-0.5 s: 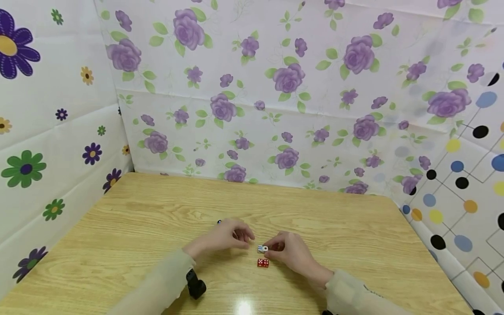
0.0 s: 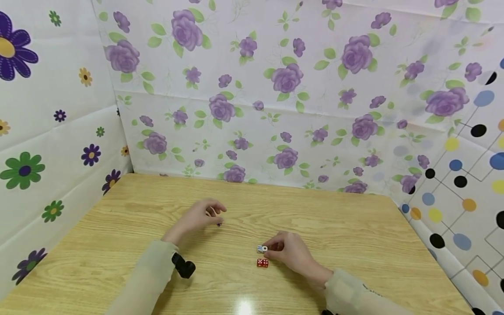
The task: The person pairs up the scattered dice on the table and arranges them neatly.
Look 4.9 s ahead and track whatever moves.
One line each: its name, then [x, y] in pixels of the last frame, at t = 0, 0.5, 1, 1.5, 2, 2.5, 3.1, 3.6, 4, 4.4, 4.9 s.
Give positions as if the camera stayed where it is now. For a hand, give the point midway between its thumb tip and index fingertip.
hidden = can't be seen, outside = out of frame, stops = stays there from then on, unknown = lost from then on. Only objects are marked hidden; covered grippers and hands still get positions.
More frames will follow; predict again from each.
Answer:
dark blue die: [219, 224] [219, 222] [223, 223] [238, 227] [250, 232] [257, 236] stops
left hand: [223, 215] [218, 221] [222, 222] [237, 227] [249, 232] [255, 235] stops
right hand: [260, 248] [260, 248] [260, 248] [261, 248] [260, 248] [260, 248] [260, 248] [260, 249] [260, 248] [270, 239] [289, 229]

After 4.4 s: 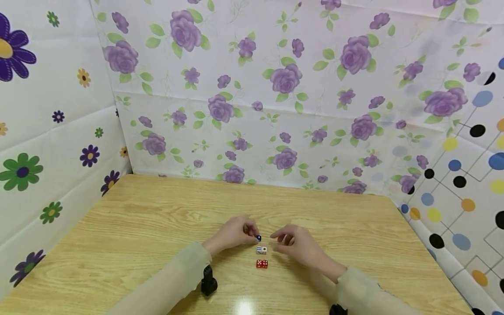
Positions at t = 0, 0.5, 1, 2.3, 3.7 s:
dark blue die: hidden [295, 242] [296, 243] [274, 238] [264, 238]
right hand: [269, 239] [288, 230] [290, 239] [270, 237] [261, 237]

